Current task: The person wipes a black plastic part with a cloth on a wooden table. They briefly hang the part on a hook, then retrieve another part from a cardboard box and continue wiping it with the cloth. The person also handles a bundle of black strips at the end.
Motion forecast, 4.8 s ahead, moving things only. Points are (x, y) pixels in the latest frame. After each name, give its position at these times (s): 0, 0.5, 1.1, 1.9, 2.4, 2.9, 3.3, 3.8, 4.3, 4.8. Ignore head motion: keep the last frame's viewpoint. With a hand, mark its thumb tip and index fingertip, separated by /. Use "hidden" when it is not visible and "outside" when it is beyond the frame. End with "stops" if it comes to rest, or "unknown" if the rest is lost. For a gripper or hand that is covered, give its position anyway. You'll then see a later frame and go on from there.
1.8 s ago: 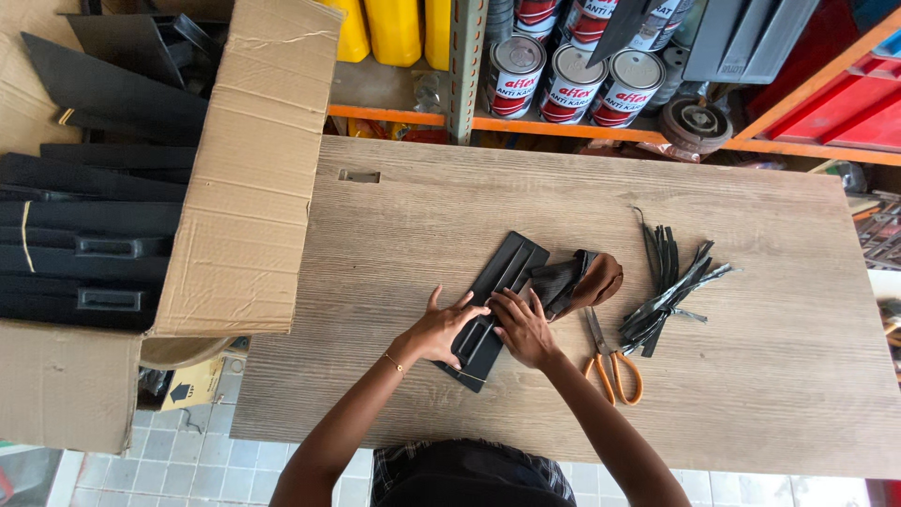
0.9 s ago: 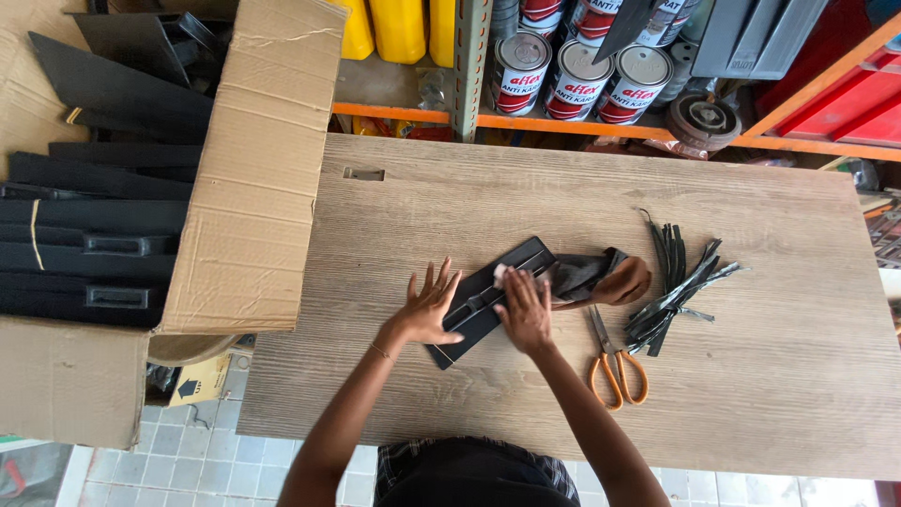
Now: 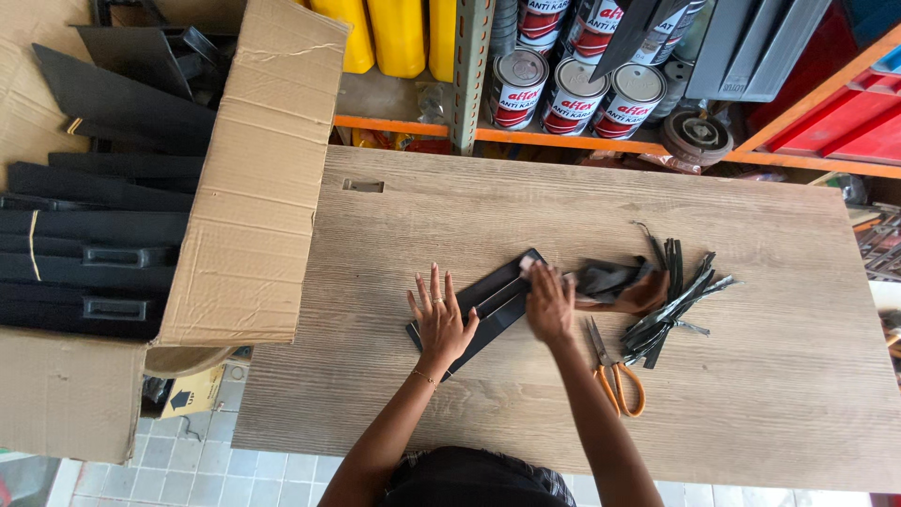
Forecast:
brown and black cloth: (614, 286) (591, 292) (616, 284) (534, 318) (606, 293) (541, 321) (564, 310) (628, 303) (601, 304) (625, 293)
left hand: (472, 312)/(448, 276) (472, 312)/(452, 275) (473, 312)/(452, 280) (477, 307)/(461, 279) (478, 307)/(460, 279) (477, 307)/(459, 279) (478, 308)/(460, 281) (478, 308)/(464, 285) (477, 307)/(467, 282) (474, 309)/(477, 289)
right hand: (529, 295)/(530, 266) (498, 323)/(500, 293) (525, 322)/(536, 287) (441, 408)/(445, 364) (512, 331)/(523, 299) (444, 403)/(444, 366) (473, 368)/(475, 334) (532, 303)/(549, 274) (505, 344)/(509, 306) (524, 276)/(541, 254)

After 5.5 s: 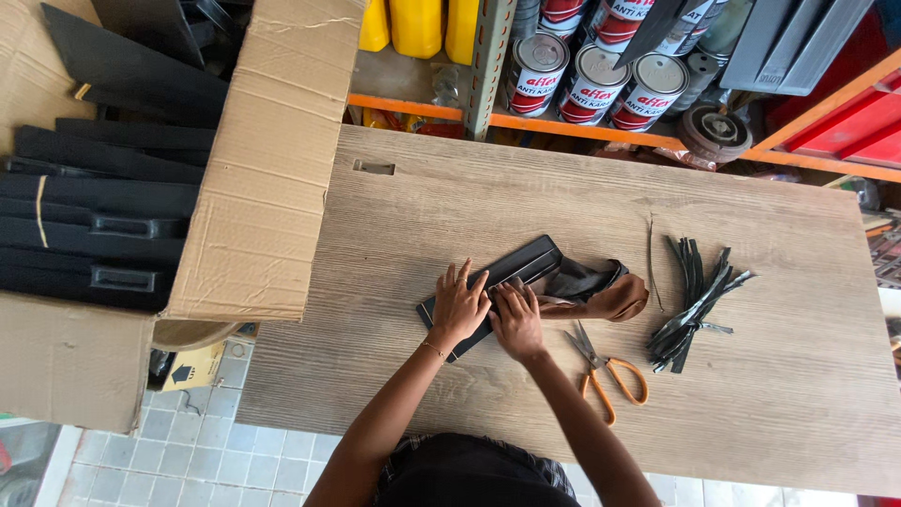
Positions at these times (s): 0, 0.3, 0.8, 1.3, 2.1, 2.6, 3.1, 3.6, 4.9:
black ribbed plastic part: (491, 296) (496, 299) (496, 307) stops
brown and black cloth: (591, 290) (612, 289) (610, 288) (635, 285) (598, 288) (591, 292) (592, 297) (635, 289) (629, 287)
left hand: (484, 295)/(487, 273) (486, 298)/(492, 280) (488, 307)/(500, 279) (489, 308)/(460, 273) (486, 309)/(464, 264) (487, 310)/(468, 265) (487, 313)/(469, 268) (488, 312)/(465, 266) (486, 312)/(491, 264)
right hand: (486, 311)/(493, 293) (516, 300)/(520, 280) (501, 294)/(508, 273) (547, 282)/(551, 257) (507, 294)/(501, 275) (496, 299)/(488, 295) (496, 302)/(489, 293) (555, 281)/(565, 262) (533, 287)/(543, 264)

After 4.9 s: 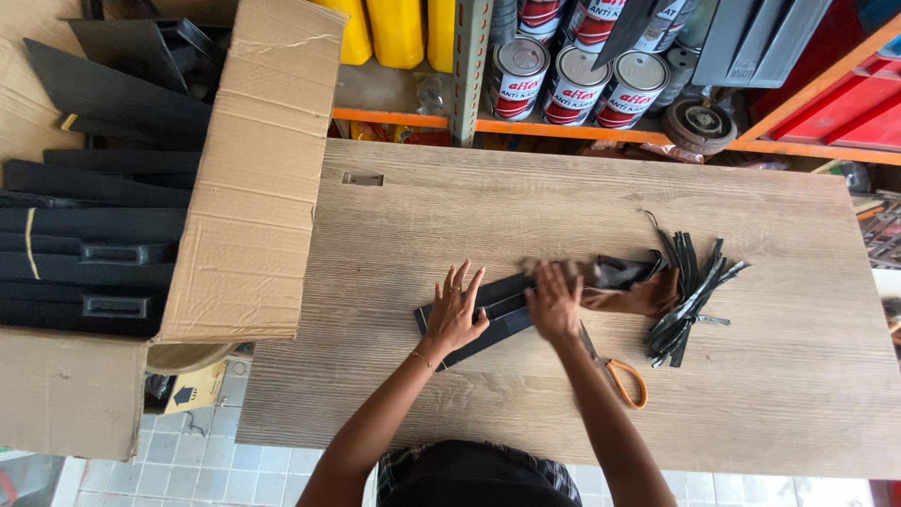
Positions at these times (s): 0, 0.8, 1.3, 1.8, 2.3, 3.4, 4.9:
black ribbed plastic part: (496, 311) (491, 316) (489, 317) (482, 325) (470, 330) stops
brown and black cloth: (622, 284) (604, 293) (591, 293) (594, 294) (575, 303) (582, 285) (584, 285)
left hand: (481, 317)/(483, 269) (475, 298)/(458, 263) (478, 308)/(446, 262) (477, 308)/(469, 251) (493, 297)/(458, 247) (503, 262)/(481, 238) (492, 267)/(481, 243)
right hand: (527, 289)/(536, 266) (508, 335)/(519, 306) (507, 334)/(495, 314) (524, 355)/(518, 328) (500, 385)/(497, 354) (495, 335)/(483, 303) (493, 291)/(480, 261)

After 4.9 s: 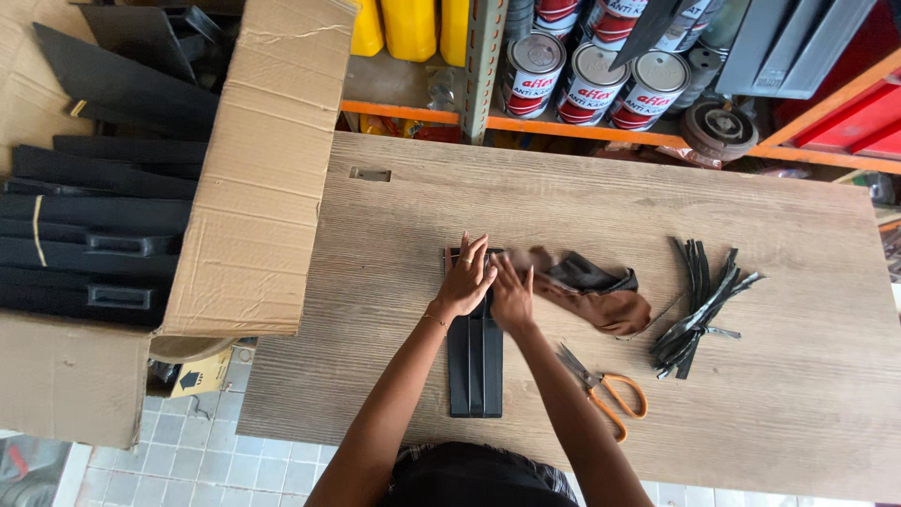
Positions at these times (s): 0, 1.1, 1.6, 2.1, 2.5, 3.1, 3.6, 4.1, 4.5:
brown and black cloth: (590, 292) (584, 282) (582, 287) (582, 286) (581, 278) (609, 282) (585, 274) (613, 281) (616, 280)
left hand: (497, 270)/(487, 245) (492, 264)/(483, 244) (491, 264)/(483, 244) (492, 265)/(484, 243) (511, 310)/(481, 235) (504, 323)/(475, 233) stops
right hand: (497, 294)/(485, 263) (494, 272)/(486, 246) (506, 340)/(483, 316) (504, 325)/(482, 299) (498, 279)/(480, 246) (520, 262)/(514, 253) (494, 271)/(490, 252) (495, 250)/(492, 245) (498, 244)/(498, 242)

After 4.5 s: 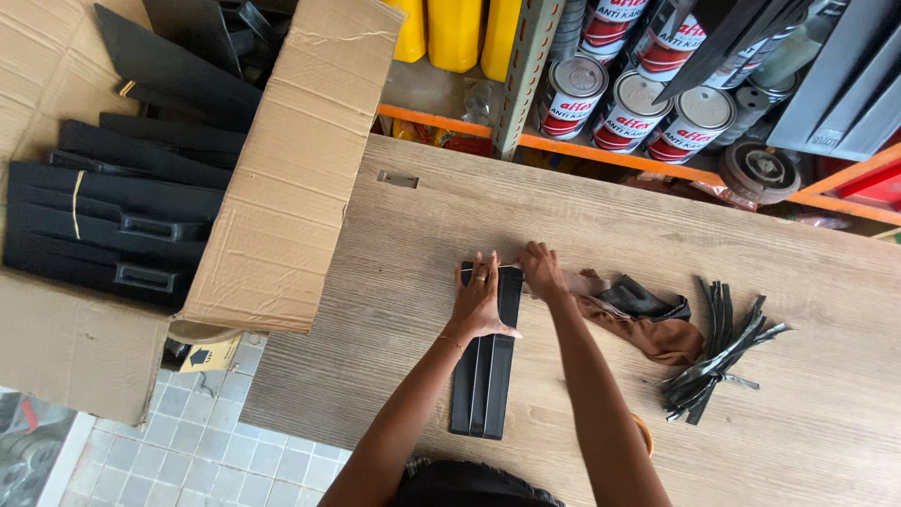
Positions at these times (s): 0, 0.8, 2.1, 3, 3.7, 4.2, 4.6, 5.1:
brown and black cloth: (636, 315) (638, 314) (613, 316) stops
right hand: (519, 264)/(519, 262) (528, 283)/(532, 282) (512, 293)/(507, 281) (515, 293)/(509, 265) (521, 299)/(512, 271) (512, 290)/(511, 262) stops

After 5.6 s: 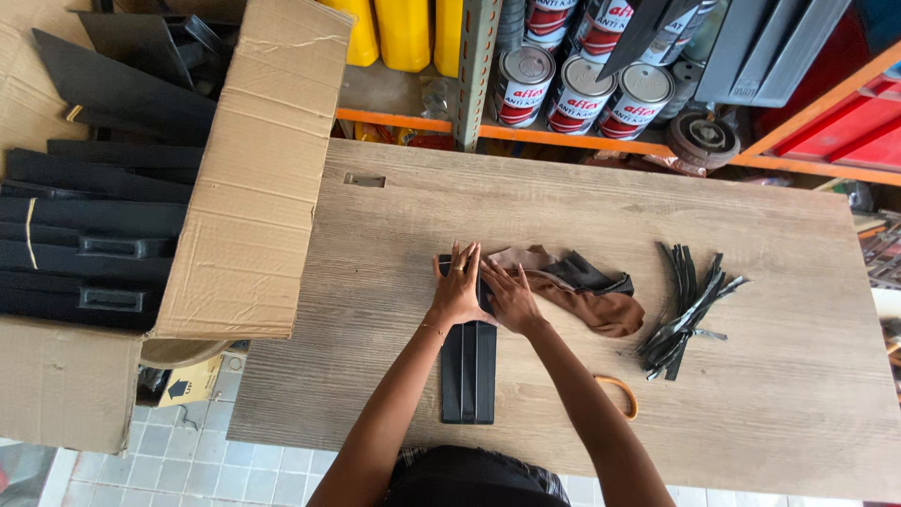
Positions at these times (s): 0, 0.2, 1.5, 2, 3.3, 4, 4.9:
left hand: (495, 328)/(478, 246) (495, 329)/(478, 245) (484, 330)/(477, 245) (482, 330)/(476, 246) (481, 327)/(474, 245) (481, 327)/(474, 244) (471, 323)/(479, 243)
right hand: (487, 297)/(478, 272) (497, 317)/(486, 302) (502, 307)/(486, 272) (492, 290)/(478, 270) (480, 286)/(483, 252) (512, 279)/(539, 245) (511, 308)/(488, 295)

